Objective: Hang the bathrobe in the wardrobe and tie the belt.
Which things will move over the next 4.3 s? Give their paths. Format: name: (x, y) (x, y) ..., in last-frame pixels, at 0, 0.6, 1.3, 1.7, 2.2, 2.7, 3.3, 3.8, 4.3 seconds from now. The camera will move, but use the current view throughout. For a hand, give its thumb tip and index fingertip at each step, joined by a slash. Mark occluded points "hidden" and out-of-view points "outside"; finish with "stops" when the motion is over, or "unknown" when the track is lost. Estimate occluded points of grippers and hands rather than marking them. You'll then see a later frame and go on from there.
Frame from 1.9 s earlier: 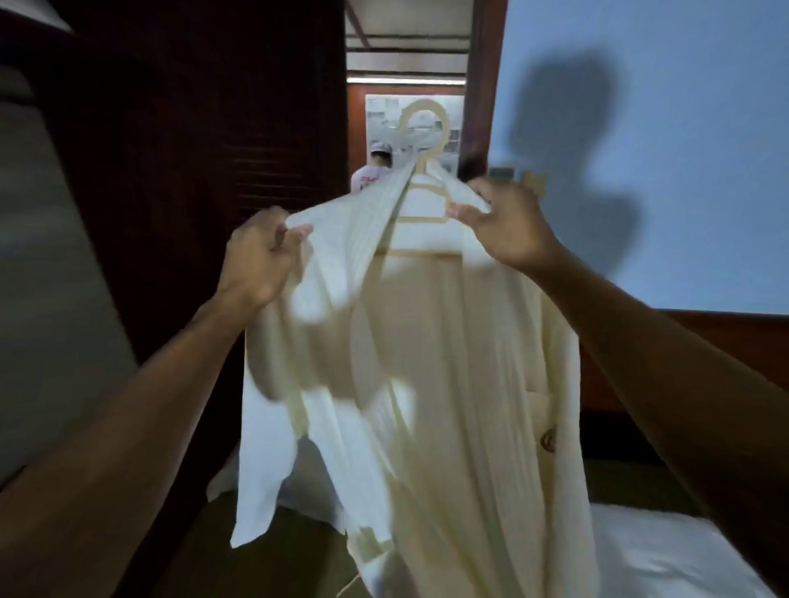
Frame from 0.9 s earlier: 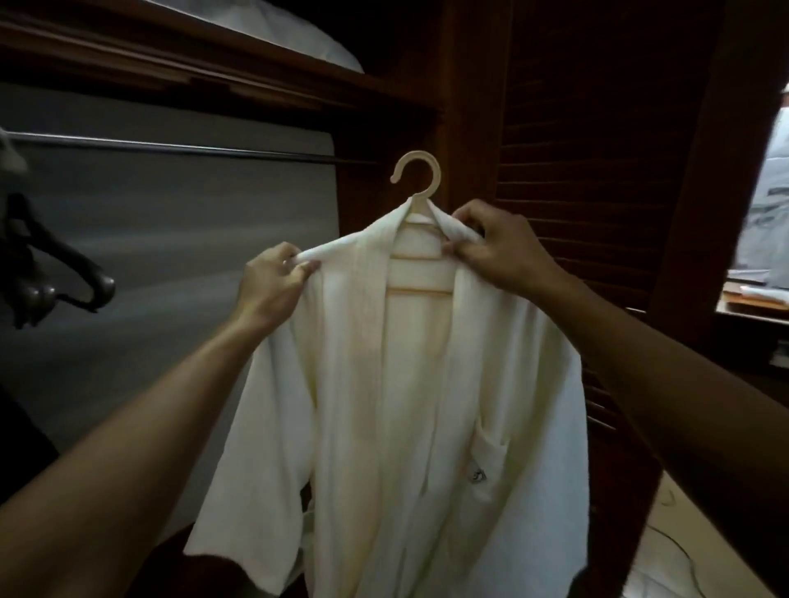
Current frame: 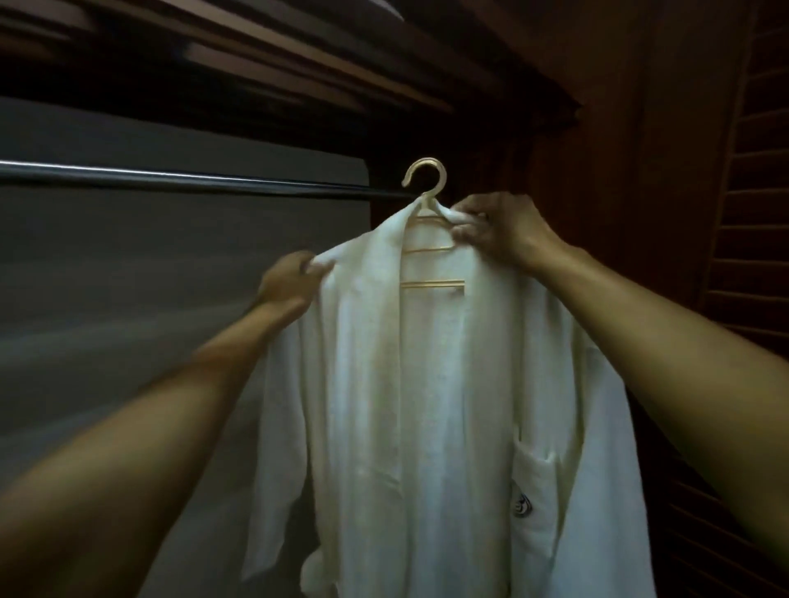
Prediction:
white bathrobe: (438, 419) (408, 363) (411, 379) (411, 386) (412, 367) (417, 362) (426, 365) (442, 372) (438, 368)
beige plastic hanger: (428, 228) (408, 223) (399, 234) stops
left hand: (327, 259)/(321, 272) (331, 251)/(321, 255) (306, 335)/(294, 338) (291, 400)/(274, 382) (389, 250)/(378, 231) (379, 242)/(378, 248) (394, 263)/(387, 237) (418, 285)/(395, 253) (379, 394)/(379, 391)
right hand: (453, 228)/(446, 218) (424, 226)/(420, 218) (479, 271)/(492, 262) (524, 375)/(539, 353) (418, 237)/(428, 217) (423, 224)/(426, 236) (437, 237)/(428, 225) (454, 255)/(453, 233) (471, 388)/(471, 395)

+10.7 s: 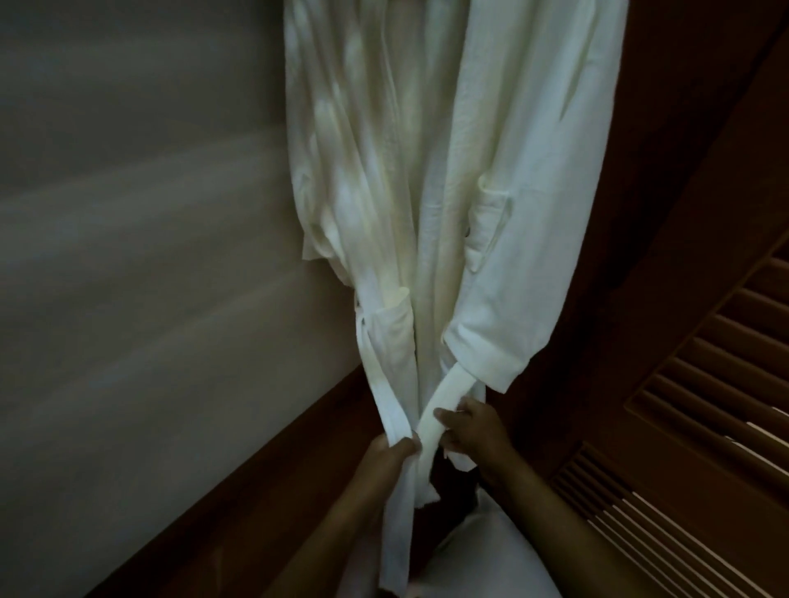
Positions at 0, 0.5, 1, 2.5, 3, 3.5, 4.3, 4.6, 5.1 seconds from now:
white bathrobe: (438, 210) (423, 193) (417, 191) (421, 193) (423, 199) (422, 194) (415, 191) (415, 193) (428, 196)
left hand: (418, 448)/(417, 444) (412, 433)/(398, 396) (394, 419)/(397, 411) (390, 362)/(389, 373) (387, 370)/(393, 375) (389, 375)/(391, 355) (362, 346)/(364, 348) (375, 350)/(377, 352) (372, 364)/(374, 347)
right hand: (438, 415)/(444, 416) (400, 377)/(412, 376) (395, 350)/(389, 360) (398, 413)/(393, 410) (410, 382)/(405, 369) (440, 346)/(434, 338) (446, 380)/(456, 377) (439, 396)/(484, 369) (426, 324)/(438, 329)

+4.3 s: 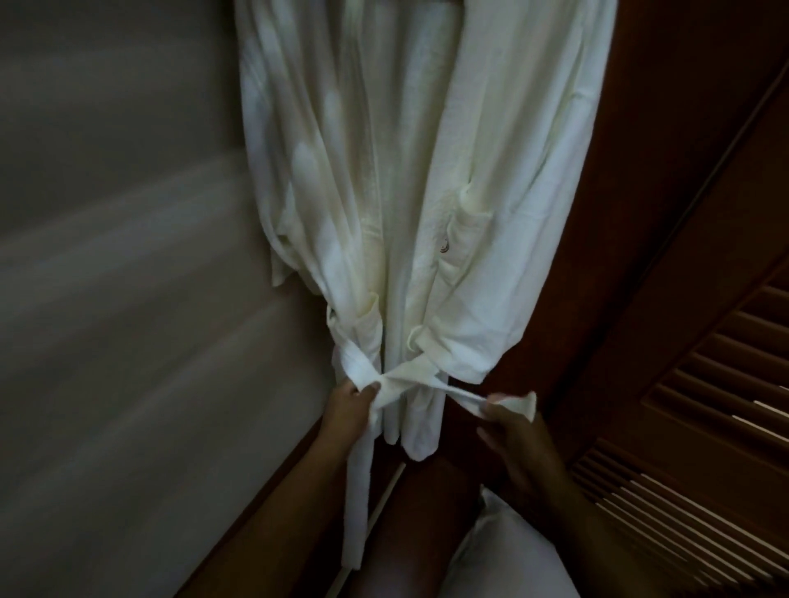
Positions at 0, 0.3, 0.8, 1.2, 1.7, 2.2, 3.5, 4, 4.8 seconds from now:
white bathrobe: (413, 210) (412, 211) (425, 212) (430, 200) (427, 207) (432, 210) (433, 208) (436, 213) (440, 212)
left hand: (376, 384)/(376, 384) (391, 386)/(391, 386) (389, 401)/(386, 380) (357, 297)/(346, 311) (372, 317)/(369, 308) (398, 331)/(368, 309) (398, 307)/(378, 278) (374, 298)/(358, 284) (381, 340)/(383, 326)
right hand: (476, 410)/(484, 403) (468, 426)/(507, 389) (441, 349)/(453, 353) (528, 301)/(531, 302) (439, 396)/(438, 388) (413, 344)/(429, 331) unknown

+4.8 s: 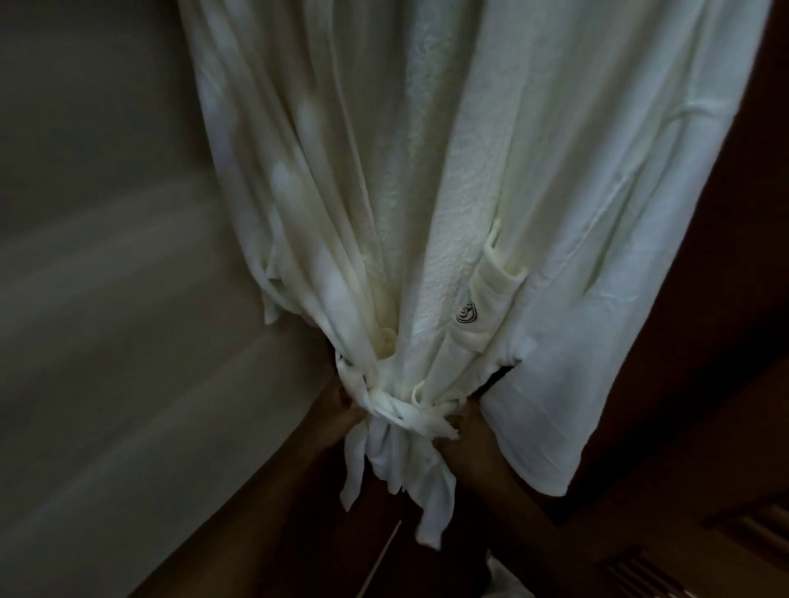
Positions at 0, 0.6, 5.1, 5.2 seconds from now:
white bathrobe: (444, 253) (439, 255) (420, 247) (418, 251)
left hand: (365, 413)/(368, 394) (364, 375)/(358, 376) (323, 387)/(306, 366) (324, 358)/(307, 340)
right hand: (437, 438)/(456, 399) (464, 414)/(463, 400) (452, 468)/(448, 471) (458, 430)/(447, 430)

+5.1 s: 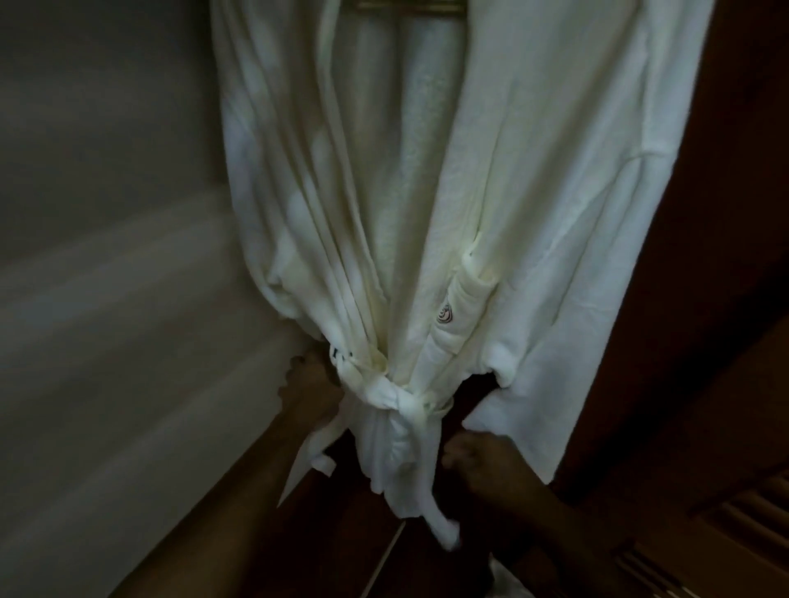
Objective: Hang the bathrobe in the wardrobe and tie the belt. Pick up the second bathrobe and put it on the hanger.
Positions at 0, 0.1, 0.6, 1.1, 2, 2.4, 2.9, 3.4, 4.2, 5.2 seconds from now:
white bathrobe: (425, 253) (423, 257) (433, 262) (431, 252) (425, 251) (419, 254) (432, 284) (430, 265) (419, 261) hidden
left hand: (334, 383)/(318, 363) (336, 355)/(320, 338) (364, 37)/(301, 6) outside (252, 51)/(226, 17) (293, 110)/(276, 77) outside (449, 2)/(434, 24) (666, 343)/(696, 344) unknown
right hand: (454, 456)/(450, 460) (458, 420)/(449, 420) outside outside outside (617, 102)/(675, 51) (664, 29)/(693, 23) (662, 62)/(678, 38) outside unknown

